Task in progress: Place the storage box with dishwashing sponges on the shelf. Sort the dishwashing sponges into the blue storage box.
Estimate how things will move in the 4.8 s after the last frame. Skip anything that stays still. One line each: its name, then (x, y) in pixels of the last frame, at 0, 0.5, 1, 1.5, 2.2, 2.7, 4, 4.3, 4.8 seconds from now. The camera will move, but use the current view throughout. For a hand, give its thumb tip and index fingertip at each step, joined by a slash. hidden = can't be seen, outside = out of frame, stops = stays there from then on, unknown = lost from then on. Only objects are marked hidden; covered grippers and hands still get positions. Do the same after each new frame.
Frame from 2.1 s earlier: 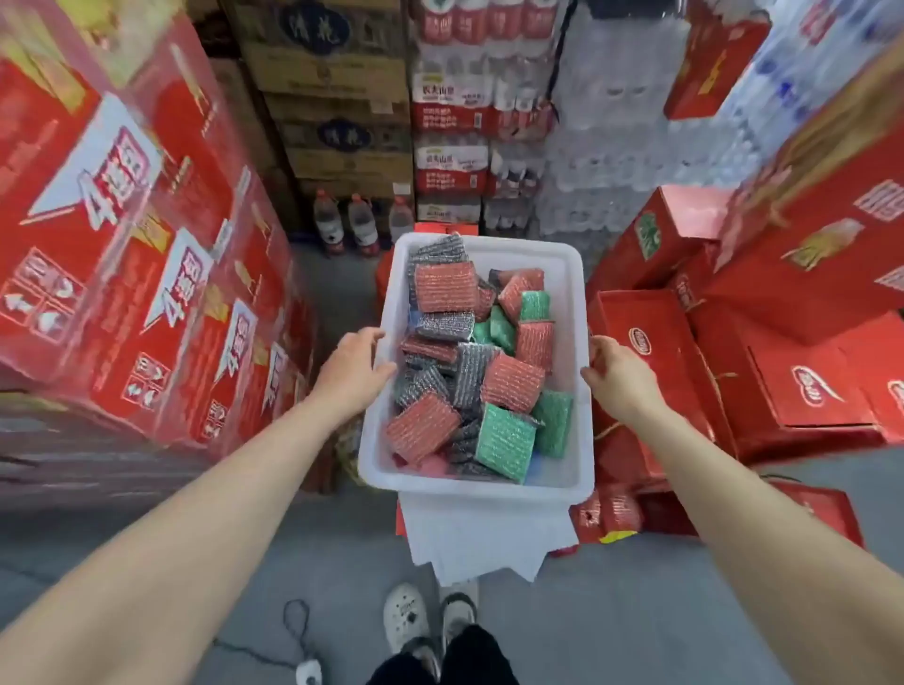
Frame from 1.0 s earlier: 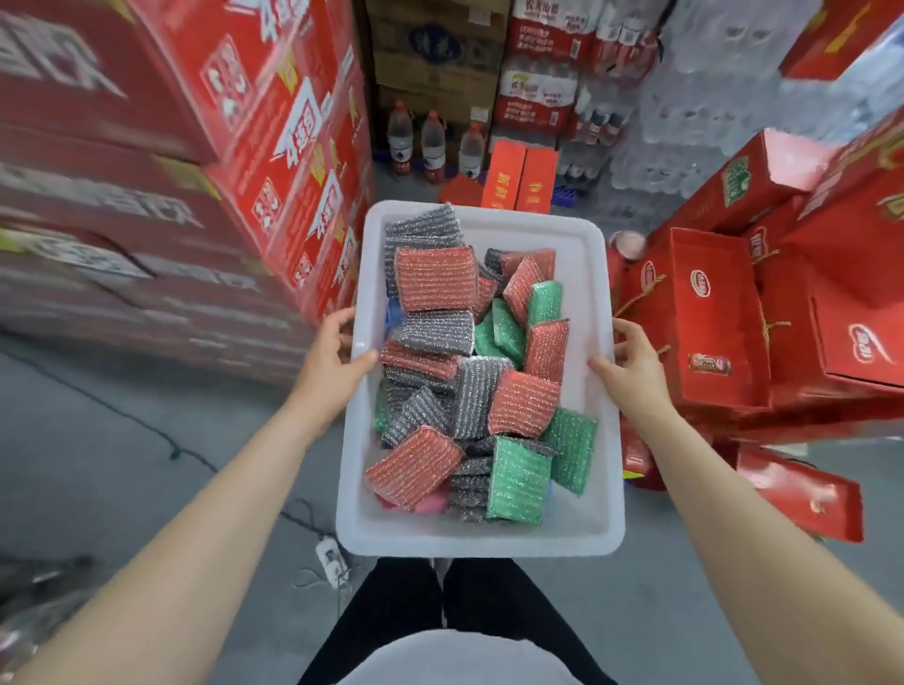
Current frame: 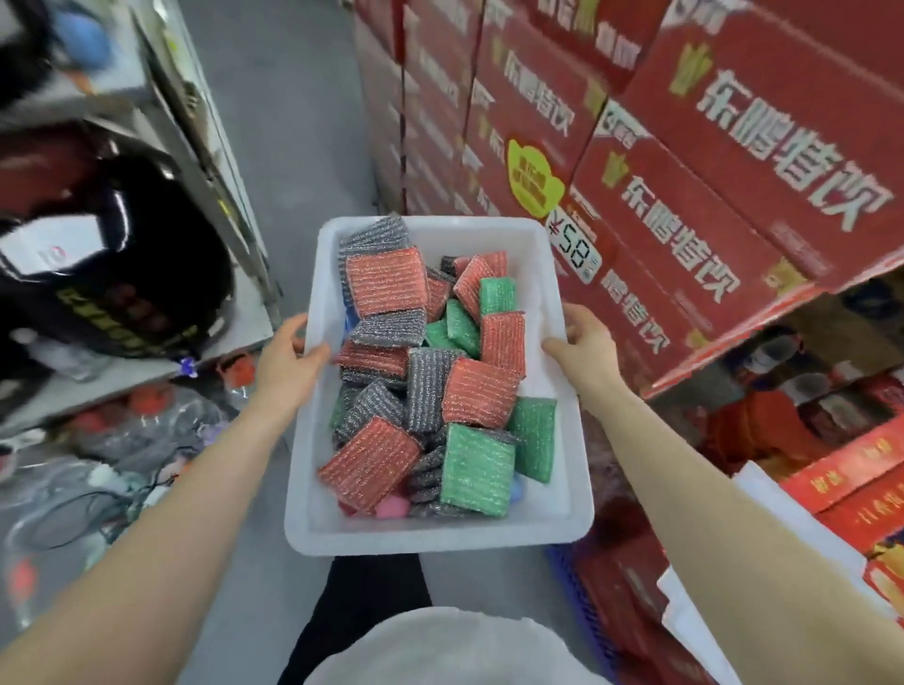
white plastic storage box: (438, 384) (343, 189) (314, 75) outside outside outside outside stops
red dishwashing sponge: (480, 393) (480, 393) (480, 393) (480, 393) (480, 393) (480, 393) outside outside outside
grey dishwashing sponge: (388, 328) (388, 328) (388, 328) (388, 328) (388, 328) (388, 328) (388, 328) (147, 52) outside
red dishwashing sponge: (369, 463) (369, 463) (369, 463) (369, 463) (369, 463) (369, 463) outside outside outside
left hand: (328, 344)/(315, 314) (243, 152)/(229, 138) (228, 41)/(206, 36) outside outside outside outside outside outside
right hand: (547, 340)/(554, 310) (418, 143)/(424, 122) (359, 17)/(359, 2) outside outside outside outside outside outside

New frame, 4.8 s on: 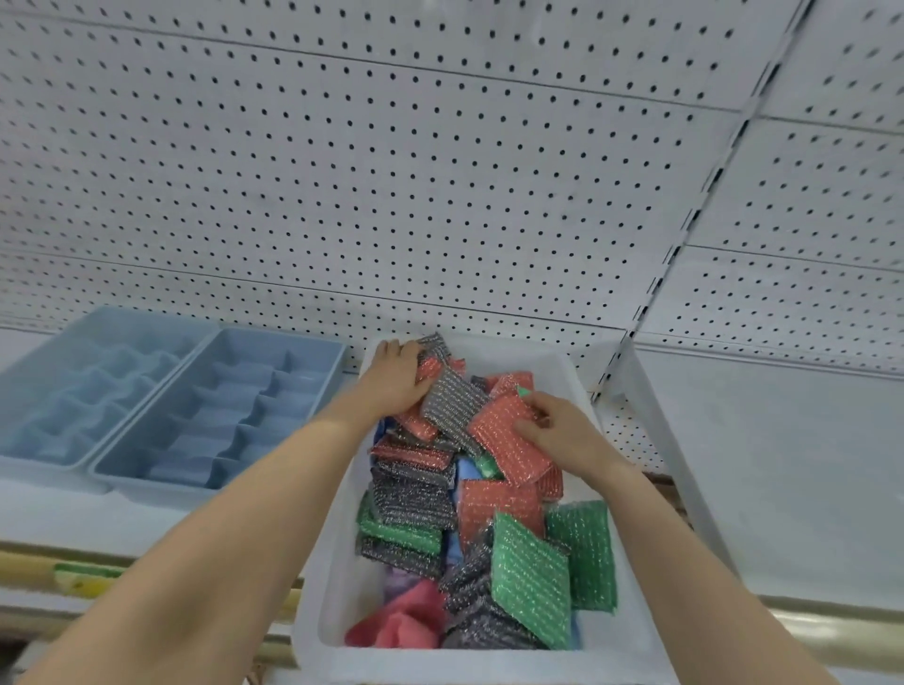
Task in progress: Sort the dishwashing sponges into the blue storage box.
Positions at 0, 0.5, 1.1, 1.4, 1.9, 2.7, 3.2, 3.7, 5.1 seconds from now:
red dishwashing sponge: (511, 436) (509, 426) (471, 348) (310, 300) (145, 309) (96, 304) stops
grey dishwashing sponge: (455, 405) (457, 407) (380, 358) (246, 334) (111, 327) (141, 331) (159, 322) (239, 341) (210, 345)
grey dishwashing sponge: hidden hidden (332, 305) (136, 280) outside (39, 263) (48, 261) (51, 272) (174, 315)
red dishwashing sponge: hidden hidden hidden hidden hidden hidden (135, 279) (108, 274) (113, 296)
red dishwashing sponge: (421, 403) (437, 386) (338, 341) (189, 326) (57, 317) (97, 320) (112, 335) (102, 331) (103, 350)
left hand: (437, 374)/(416, 349) (467, 408)/(437, 331) (363, 369)/(322, 326) (219, 345)/(185, 313) (75, 331)/(56, 306) (113, 335)/(95, 298) (113, 309)/(124, 299) (90, 307)/(92, 298) (97, 326)/(89, 314)
right hand: (511, 422)/(515, 397) (508, 412)/(510, 387) (497, 324)/(496, 317) (385, 304)/(386, 282) (235, 328)/(239, 317) (196, 296)/(202, 292) (168, 310)/(175, 305) (254, 333)/(255, 325) (244, 327)/(244, 318)

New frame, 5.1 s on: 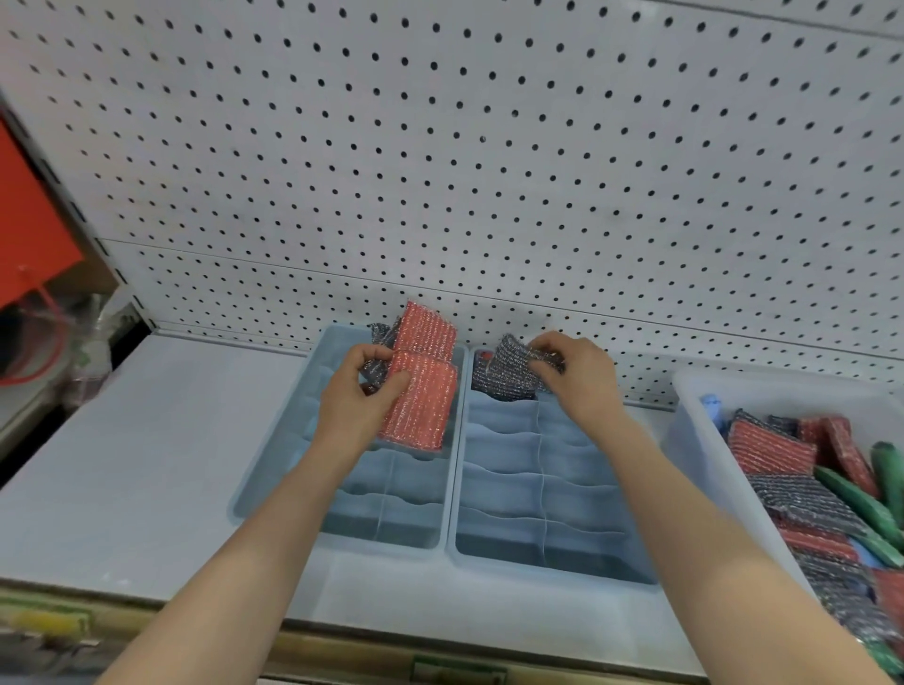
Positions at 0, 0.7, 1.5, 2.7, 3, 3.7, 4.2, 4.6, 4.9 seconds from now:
grey dishwashing sponge: (514, 364) (497, 372) stops
red dishwashing sponge: (425, 335) (444, 343) (508, 382) (499, 384) stops
red dishwashing sponge: (420, 401) (423, 413) (412, 411) (521, 389) (494, 399) (503, 394) stops
grey dishwashing sponge: (379, 356) (399, 350) (399, 352) (409, 368) (402, 372) (463, 399) (500, 407) (499, 416) (499, 416)
grey dishwashing sponge: hidden hidden (376, 339) (389, 333) (383, 336) (452, 360) (428, 393) (442, 405) (489, 406)
left hand: (406, 370)/(394, 355) (421, 384)/(410, 363) (399, 381)/(387, 360) (389, 385)/(378, 351) (384, 387)/(376, 357) (432, 405)/(430, 377) (401, 404)/(406, 382) (409, 411)/(422, 387) (447, 412)/(449, 378)
right hand: (534, 362)/(530, 350) (481, 338)/(477, 317) (524, 383)/(527, 369) (539, 389)/(536, 359) (515, 401)/(498, 379) (479, 394)/(481, 366) (523, 412)/(517, 393) (506, 386)/(507, 360) (512, 399)/(508, 381)

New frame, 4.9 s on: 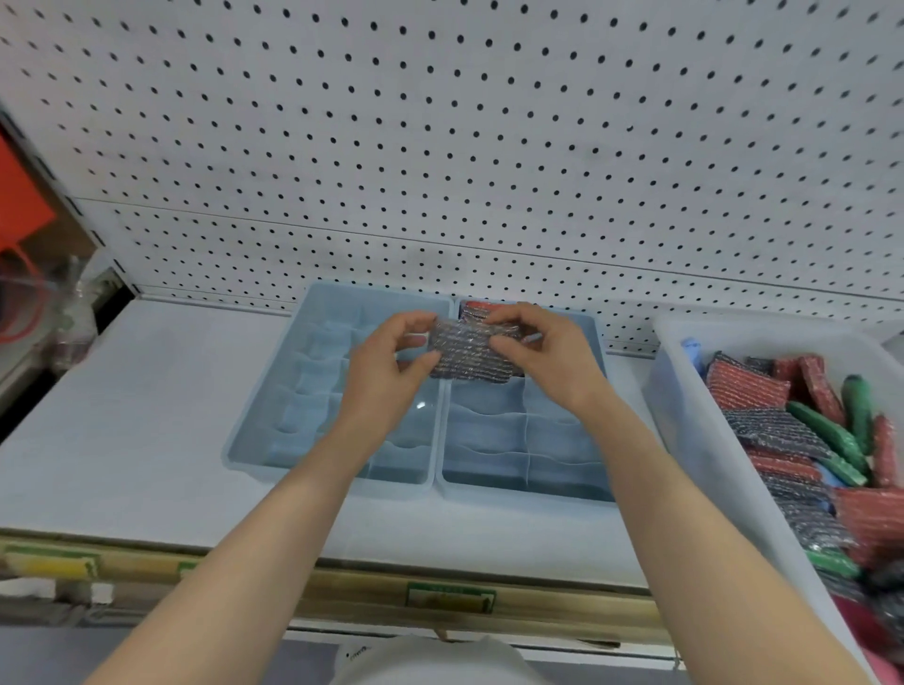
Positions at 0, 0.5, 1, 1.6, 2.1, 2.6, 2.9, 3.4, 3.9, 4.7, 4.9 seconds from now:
grey dishwashing sponge: (473, 350) (483, 377) stops
red dishwashing sponge: hidden hidden hidden hidden hidden hidden hidden hidden hidden (841, 382) (834, 321)
green dishwashing sponge: hidden hidden hidden hidden hidden (867, 403) (833, 423) outside (891, 354) (747, 334) (684, 315)
green dishwashing sponge: hidden hidden hidden hidden hidden hidden (846, 400) outside (867, 306) (696, 285) (630, 265)
red dishwashing sponge: hidden hidden hidden hidden hidden hidden hidden hidden (875, 411) (738, 385) (684, 364)
grey dishwashing sponge: hidden hidden hidden hidden hidden hidden hidden hidden (806, 384) (679, 379) (623, 373)
left hand: (432, 356)/(432, 323) (456, 403)/(454, 370) (456, 386)/(459, 374) (837, 412)/(844, 371) (808, 437)/(886, 413) (850, 364)/outside (799, 489)/(785, 398) (786, 434)/(802, 375) (877, 310)/(773, 309) (735, 330)/(656, 304) (679, 312)/(596, 292)
right hand: (495, 341)/(490, 324) (510, 389)/(504, 374) (541, 372)/(533, 347) outside outside (890, 418)/(884, 387) (830, 453)/(837, 377) outside outside/(892, 314) (803, 378)/(820, 348) (812, 315)/(808, 298)

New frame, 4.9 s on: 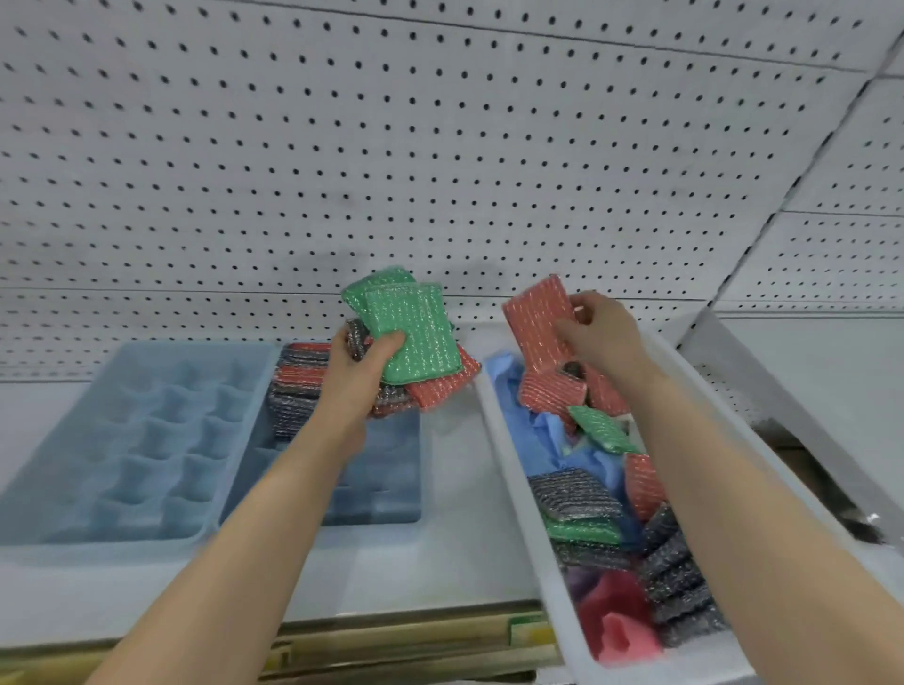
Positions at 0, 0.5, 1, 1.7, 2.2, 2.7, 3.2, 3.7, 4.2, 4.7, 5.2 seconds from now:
red dishwashing sponge: (541, 323) (301, 393) (285, 427) (247, 416) stops
green dishwashing sponge: (414, 333) outside outside outside outside (152, 444) (154, 445) outside stops
green dishwashing sponge: (376, 294) (104, 322) (102, 342) (115, 349) (147, 384) (113, 387) (123, 390) (202, 370) (270, 427) (271, 448) (250, 443)
red dishwashing sponge: (444, 379) (45, 406) (10, 417) (13, 434) outside outside outside outside outside outside outside
grey dishwashing sponge: (387, 394) outside outside outside outside outside outside outside outside outside outside
red dishwashing sponge: hidden hidden hidden hidden hidden hidden hidden (176, 482) (136, 487) (150, 489) (184, 488)
left hand: (408, 332)/(370, 322) (146, 357)/(136, 349) (138, 377)/(132, 376) (150, 386)/(127, 380) (159, 386)/(146, 375) (114, 388)/(103, 389) (122, 392)/(112, 392) (200, 419)/(172, 391) (131, 422)/(85, 414) (151, 422)/(103, 411) (200, 425)/(156, 398)
right hand: (558, 320)/(560, 306) (326, 394)/(331, 372) (306, 418)/(299, 407) (246, 374)/(255, 376) (248, 379)/(259, 362) (312, 432)/(297, 419) (300, 437)/(290, 416) (216, 386)/(241, 372) (305, 429)/(298, 407) (297, 441)/(290, 424) (220, 415)/(231, 405)

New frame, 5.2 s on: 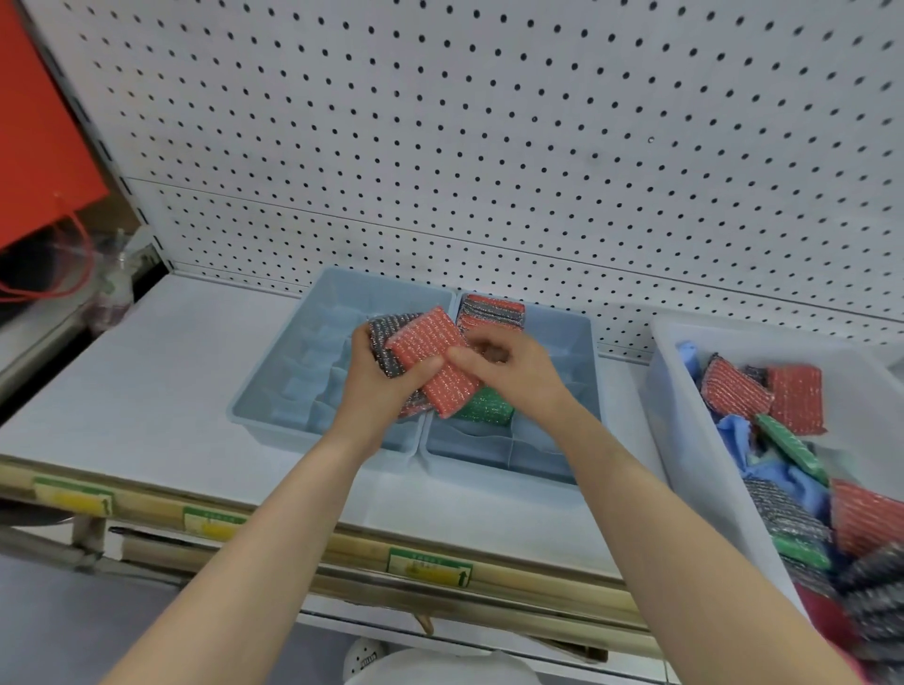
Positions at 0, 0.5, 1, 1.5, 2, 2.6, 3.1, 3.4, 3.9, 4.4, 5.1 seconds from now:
red dishwashing sponge: (438, 360) (480, 388) (472, 418) stops
grey dishwashing sponge: (397, 350) (389, 361) (415, 364) (443, 374) (446, 378) (464, 398) (441, 429) stops
red dishwashing sponge: (414, 410) (405, 403) (416, 412) (411, 346) (416, 341) (379, 370) (395, 381) (428, 385) (445, 444) (417, 463) (417, 463)
grey dishwashing sponge: hidden hidden hidden (411, 322) (392, 327) (348, 335) (379, 335) (391, 341) (386, 353) (442, 391) (462, 434)
left hand: (438, 357)/(395, 324) (377, 338)/(359, 323) (409, 341)/(398, 324) (420, 353)/(420, 328) (407, 341)/(400, 321) (359, 344)/(352, 329) (388, 350)/(381, 332) (399, 359)/(395, 330) (373, 364)/(355, 335) (430, 404)/(430, 362) (441, 458)/(439, 400)
right hand: (454, 351)/(458, 344) (496, 387)/(492, 370) (453, 347)/(463, 344) (458, 366)/(461, 355) (468, 375)/(476, 368) (504, 379)/(491, 366) (456, 369)/(462, 361) (463, 385)/(468, 366) (481, 430)/(472, 415) (462, 384)/(464, 316) (480, 444)/(470, 417)

